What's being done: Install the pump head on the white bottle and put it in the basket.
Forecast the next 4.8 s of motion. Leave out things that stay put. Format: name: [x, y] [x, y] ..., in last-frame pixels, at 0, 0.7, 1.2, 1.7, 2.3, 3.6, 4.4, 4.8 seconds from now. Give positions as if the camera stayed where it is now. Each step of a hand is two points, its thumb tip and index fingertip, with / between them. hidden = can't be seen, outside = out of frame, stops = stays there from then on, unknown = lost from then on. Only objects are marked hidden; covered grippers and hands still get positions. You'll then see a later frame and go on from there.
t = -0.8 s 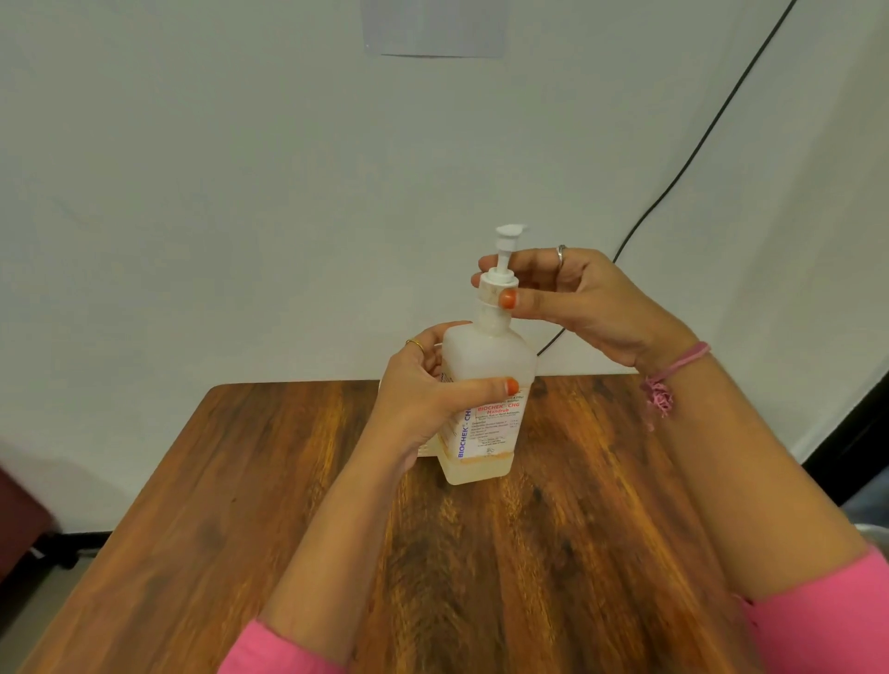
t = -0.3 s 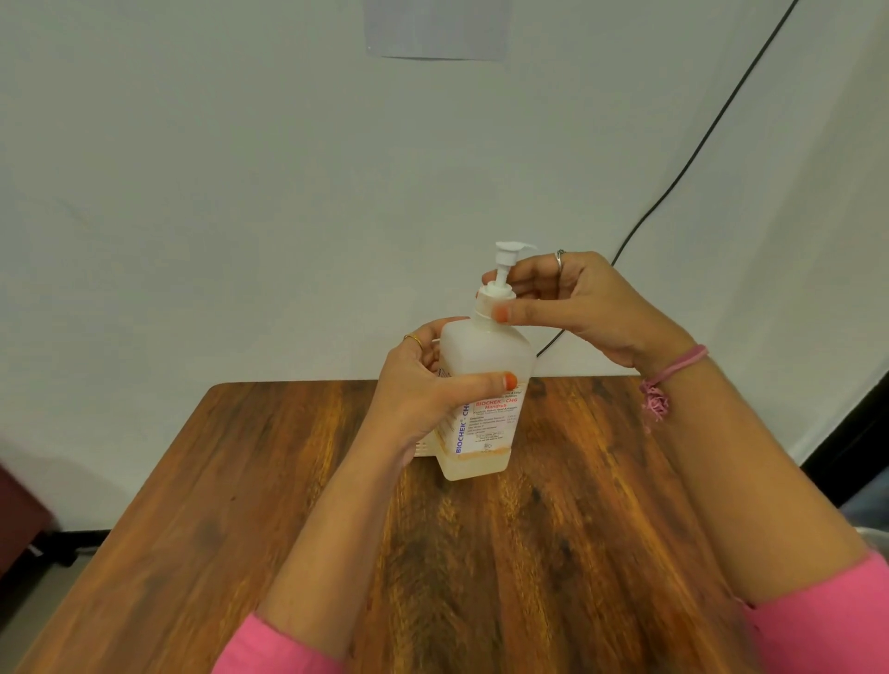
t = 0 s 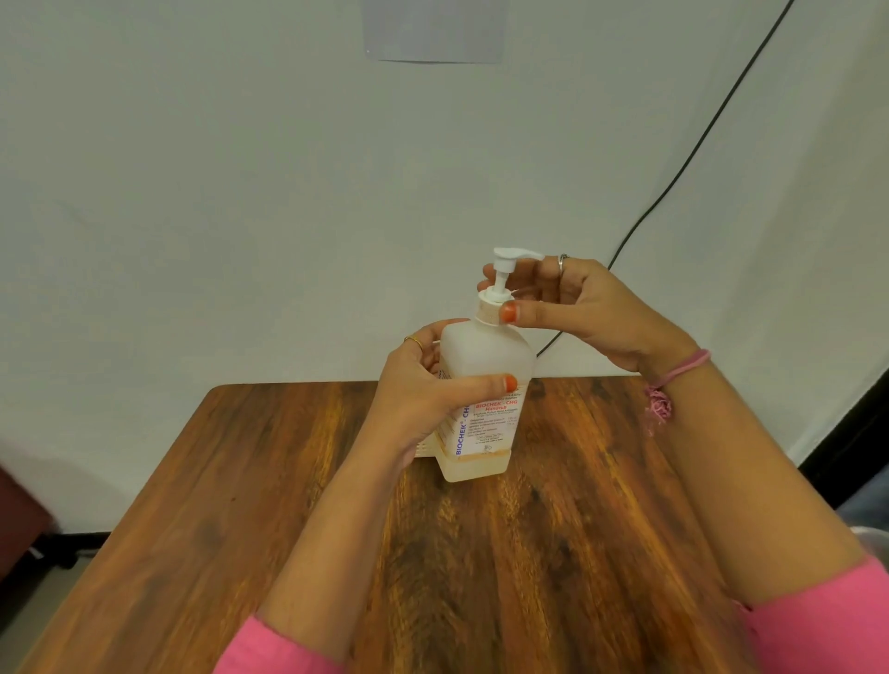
white translucent bottle with label: [482, 397] [497, 403] [496, 410] [499, 417] [501, 415] [492, 412] [483, 399] [486, 396]
white pump head: [499, 283] [515, 284] [520, 287] [521, 288] [518, 283] [515, 287] [500, 282] [503, 285]
left hand: [508, 387]/[474, 331] [528, 393]/[486, 332] [530, 399]/[487, 337] [537, 403]/[488, 341] [538, 398]/[488, 337] [533, 397]/[483, 339] [516, 384]/[474, 330] [516, 381]/[476, 329]
right hand: [510, 315]/[488, 275] [517, 324]/[495, 287] [515, 326]/[494, 287] [497, 325]/[516, 296] [512, 320]/[493, 277] [476, 320]/[488, 305] [487, 316]/[468, 291] [488, 318]/[473, 296]

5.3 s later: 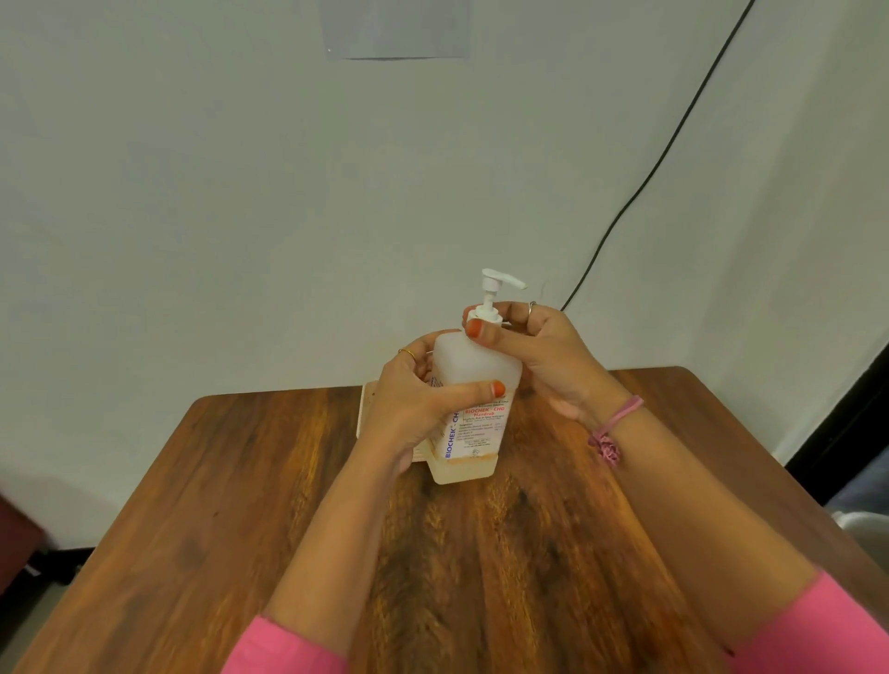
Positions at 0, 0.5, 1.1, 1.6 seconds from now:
white translucent bottle with label: [472, 406] [543, 394] [558, 383] [538, 387]
white pump head: [489, 300] [542, 310] [568, 329] [538, 351]
left hand: [501, 390]/[463, 340] [563, 387]/[517, 343] [567, 381]/[532, 357] [538, 388]/[523, 367]
right hand: [473, 326]/[464, 317] [563, 344]/[555, 322] [576, 359]/[571, 345] [548, 372]/[545, 359]

